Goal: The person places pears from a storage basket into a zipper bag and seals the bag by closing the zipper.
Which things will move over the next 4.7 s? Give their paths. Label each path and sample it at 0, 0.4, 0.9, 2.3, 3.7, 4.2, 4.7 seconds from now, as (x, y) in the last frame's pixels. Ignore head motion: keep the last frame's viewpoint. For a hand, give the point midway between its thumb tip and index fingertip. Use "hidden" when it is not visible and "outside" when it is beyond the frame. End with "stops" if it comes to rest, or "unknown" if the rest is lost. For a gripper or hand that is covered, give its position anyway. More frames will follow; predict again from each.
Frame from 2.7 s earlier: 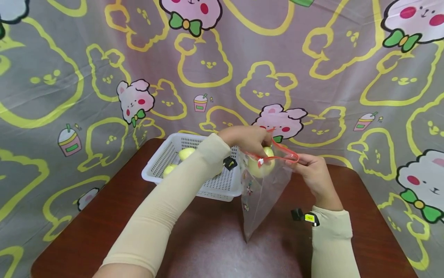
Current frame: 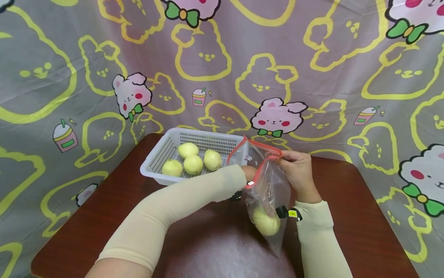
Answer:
clear zipper bag with red seal: (266, 192) (267, 192) (266, 182) (270, 179) stops
yellow pear: (266, 221) (272, 224) (254, 211) (262, 206) stops
left hand: (262, 181) (264, 180) (264, 173) (259, 161) (261, 143) (256, 139) (251, 133)
right hand: (272, 155) (275, 153) (285, 151) (291, 148) stops

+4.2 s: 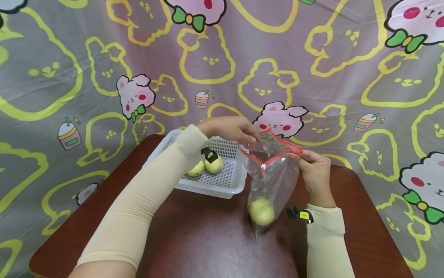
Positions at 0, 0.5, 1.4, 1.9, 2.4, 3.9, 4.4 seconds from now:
left hand: (258, 143) (253, 136) (238, 142) (232, 147) (226, 153) (215, 156) (213, 154)

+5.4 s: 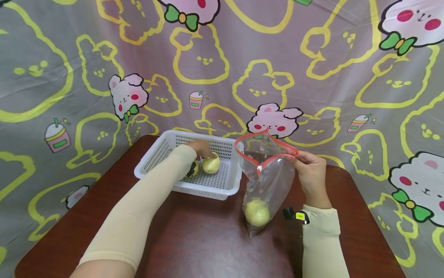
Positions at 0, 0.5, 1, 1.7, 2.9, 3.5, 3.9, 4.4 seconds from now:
yellow pear: (211, 163) (213, 164) (212, 166) (210, 166) (216, 164) (217, 161) (218, 159) (219, 157)
left hand: (211, 158) (215, 160) (218, 165) (218, 165) (221, 160) (221, 158) (222, 155) (223, 154)

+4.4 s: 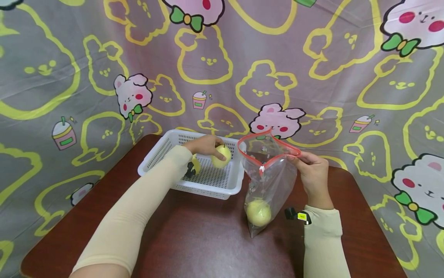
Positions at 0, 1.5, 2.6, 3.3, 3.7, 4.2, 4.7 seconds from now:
yellow pear: (221, 156) (226, 143) (232, 133) (237, 127) (242, 128) (249, 131) (255, 136)
left hand: (226, 154) (230, 140) (234, 131) (241, 122) (247, 125) (254, 128) (260, 134)

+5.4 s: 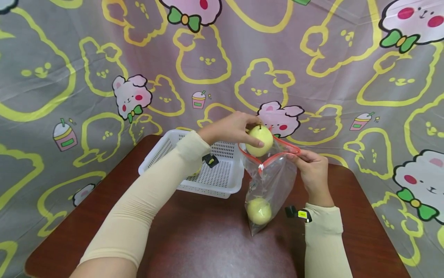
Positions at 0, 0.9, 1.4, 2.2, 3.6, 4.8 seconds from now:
yellow pear: (259, 141) (260, 146) (262, 150) (267, 163) (274, 179) (280, 192)
left hand: (264, 137) (265, 144) (263, 151) (265, 159) (278, 179) (288, 180)

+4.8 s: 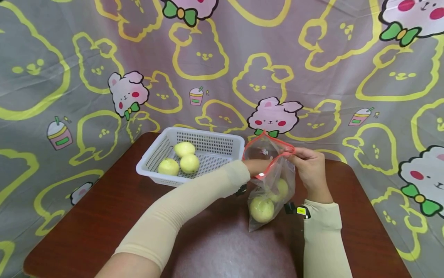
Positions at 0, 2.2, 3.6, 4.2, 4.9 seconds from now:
yellow pear: (278, 190) (263, 191) stops

